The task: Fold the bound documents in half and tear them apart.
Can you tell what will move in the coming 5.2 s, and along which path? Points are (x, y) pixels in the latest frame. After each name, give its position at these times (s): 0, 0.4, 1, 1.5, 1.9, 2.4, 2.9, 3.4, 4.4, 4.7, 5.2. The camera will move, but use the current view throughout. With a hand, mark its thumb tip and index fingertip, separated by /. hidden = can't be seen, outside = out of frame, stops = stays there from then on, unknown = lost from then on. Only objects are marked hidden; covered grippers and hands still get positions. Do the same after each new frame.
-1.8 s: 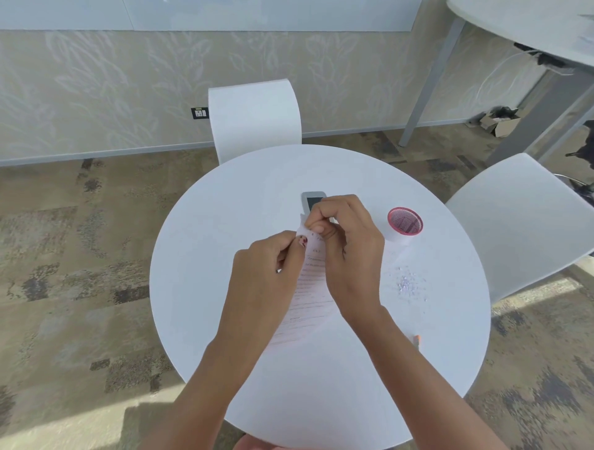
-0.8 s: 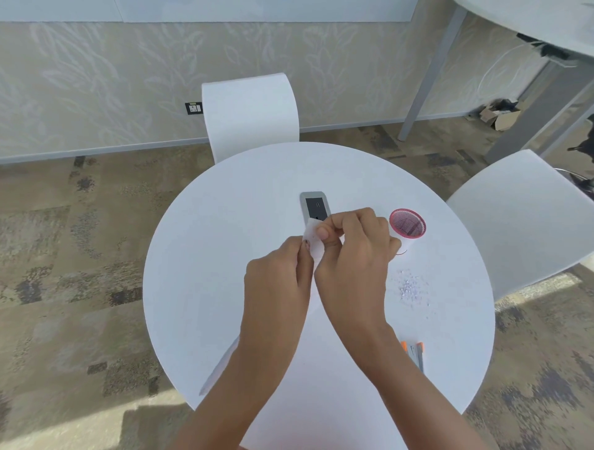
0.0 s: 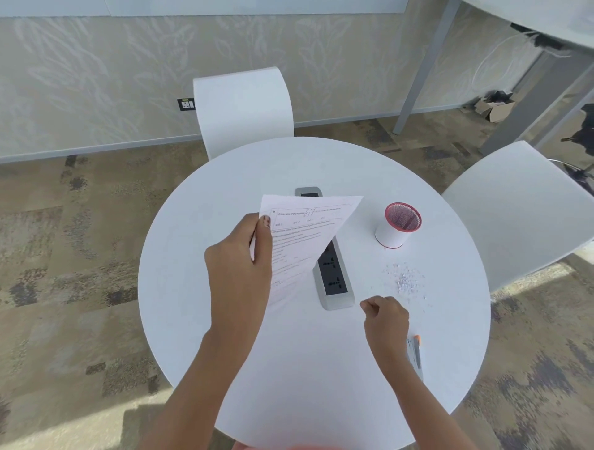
stack of printed documents: (295, 243) (310, 245) (301, 265) (301, 284) (296, 284) (296, 285) (257, 250) (305, 277) (286, 302) stops
left hand: (260, 218)/(266, 246) (256, 214)/(256, 252) (222, 250)/(233, 274) (228, 278)/(237, 274) (231, 284)/(235, 291) (236, 295)/(242, 303) (214, 283)/(220, 277) (199, 286)/(200, 282) (216, 322)/(214, 336) (222, 322)/(221, 315) (223, 316)/(229, 312)
right hand: (371, 309)/(364, 310) (351, 266)/(368, 244) (348, 277)/(348, 276) (341, 299)/(340, 298) (340, 300)/(343, 295) (344, 303)/(342, 296) (336, 306)/(333, 285) (352, 302)/(353, 287) (335, 319)/(338, 315) (336, 320)/(339, 314) (346, 307)/(346, 297)

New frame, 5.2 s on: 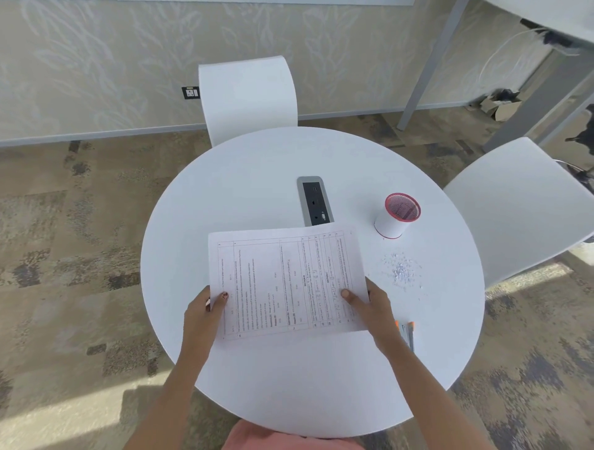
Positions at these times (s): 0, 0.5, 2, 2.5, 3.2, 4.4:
stack of printed documents: (288, 281) (296, 275) (291, 200) (291, 164) (301, 148) (286, 130)
grey and orange stapler: (407, 339) (407, 339) (329, 325) (319, 317) (322, 315) (351, 300)
left hand: (224, 295)/(230, 292) (244, 301)/(248, 292) (264, 252)/(267, 244) (264, 232)/(266, 226) (271, 231)/(273, 220) (258, 224)/(264, 208)
right hand: (343, 290)/(344, 281) (357, 274)/(354, 265) (323, 319)/(313, 309) (306, 300)/(295, 298) (309, 309)/(303, 302) (332, 299)/(345, 279)

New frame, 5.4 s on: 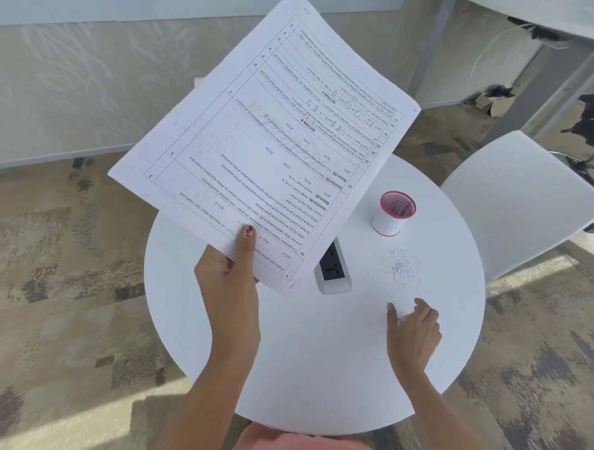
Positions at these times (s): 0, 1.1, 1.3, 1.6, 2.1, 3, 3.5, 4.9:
stack of printed documents: (269, 147) (304, 245) (313, 299) (310, 292) (309, 267) (312, 279) (309, 275) (330, 266)
left hand: (250, 227)/(249, 208) (273, 206)/(252, 185) (301, 210)/(297, 184) (311, 202)/(319, 200) (318, 199)/(327, 197) (322, 187)/(325, 191) (305, 192)/(319, 196) (317, 203)/(323, 200)
right hand: (390, 312)/(417, 307) (329, 231)/(328, 232) (319, 225)/(315, 233) (321, 220)/(319, 231) (328, 213)/(327, 220) (332, 208)/(326, 216) (328, 219)/(326, 222) (324, 197)/(328, 190)

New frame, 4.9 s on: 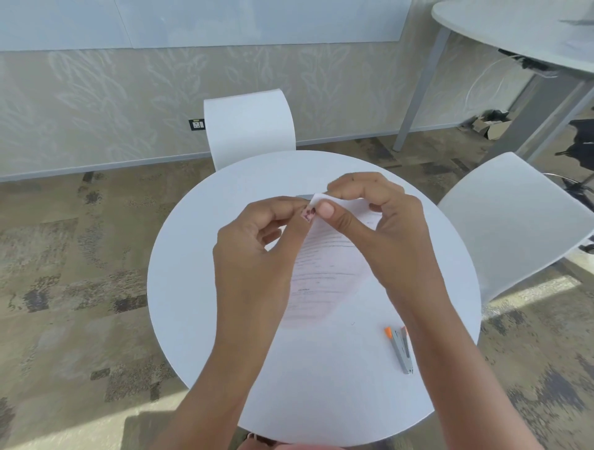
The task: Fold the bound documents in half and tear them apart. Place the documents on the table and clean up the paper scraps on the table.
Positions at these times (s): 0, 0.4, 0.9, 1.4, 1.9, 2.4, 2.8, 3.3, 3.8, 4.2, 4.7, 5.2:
stack of printed documents: (320, 264) (315, 278) (298, 261) (296, 242) (280, 223) (261, 205) stops
left hand: (309, 208)/(314, 206) (311, 214)/(319, 211) (278, 199)/(283, 199) (210, 182)/(215, 185) (240, 237)/(240, 228) (224, 233)/(226, 226) (226, 220)/(226, 215) (232, 221)/(229, 217) (254, 239)/(249, 226) (254, 235)/(246, 224) (262, 252)/(251, 237) (274, 312)/(265, 290)
right hand: (315, 203)/(319, 196) (327, 192)/(325, 204) (339, 226)/(346, 227) (341, 267)/(333, 249) (325, 240)/(320, 233) (297, 213)/(299, 217) (292, 207)/(294, 200) (294, 212)/(298, 200) (275, 232)/(287, 217) (274, 227)/(287, 214) (302, 243)/(306, 231) (351, 316)/(347, 307)

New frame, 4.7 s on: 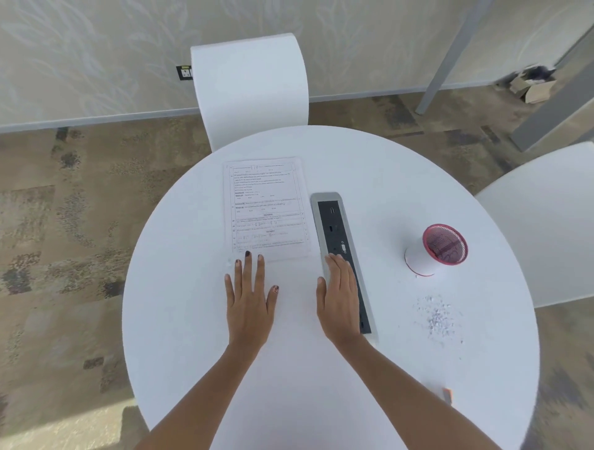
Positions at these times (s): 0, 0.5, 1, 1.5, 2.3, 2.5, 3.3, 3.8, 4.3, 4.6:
left hand: (271, 285)/(256, 260) (287, 371)/(274, 337) (285, 394)/(274, 360) (285, 396)/(274, 361) (303, 393)/(292, 358) (309, 376)/(296, 343) (309, 369)/(295, 337) (308, 368)/(295, 336) (303, 365)/(295, 336) (303, 364)/(295, 336)
right hand: (325, 277)/(329, 258) (386, 382)/(382, 370) (390, 394)/(391, 392) (392, 383)/(391, 384) (410, 361)/(409, 359) (434, 327)/(427, 320) (472, 262)/(458, 250) (361, 411)/(352, 378) (350, 410)/(369, 373) (378, 367)/(398, 344)

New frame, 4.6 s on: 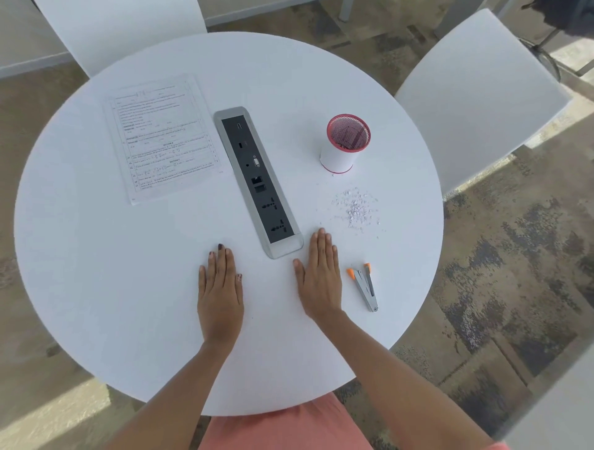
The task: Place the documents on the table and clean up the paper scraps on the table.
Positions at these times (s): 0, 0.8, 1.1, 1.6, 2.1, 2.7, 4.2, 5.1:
pile of small paper scraps: (355, 209) (355, 209) (355, 209) (355, 209) (356, 200) hidden hidden (330, 212)
right hand: (301, 259)/(319, 237) (300, 273)/(308, 251) (314, 249)/(333, 234) (316, 228)/(333, 206) (350, 217)/(389, 209) (334, 201)/(352, 177) (329, 206)/(319, 177) (352, 166)/(347, 163)

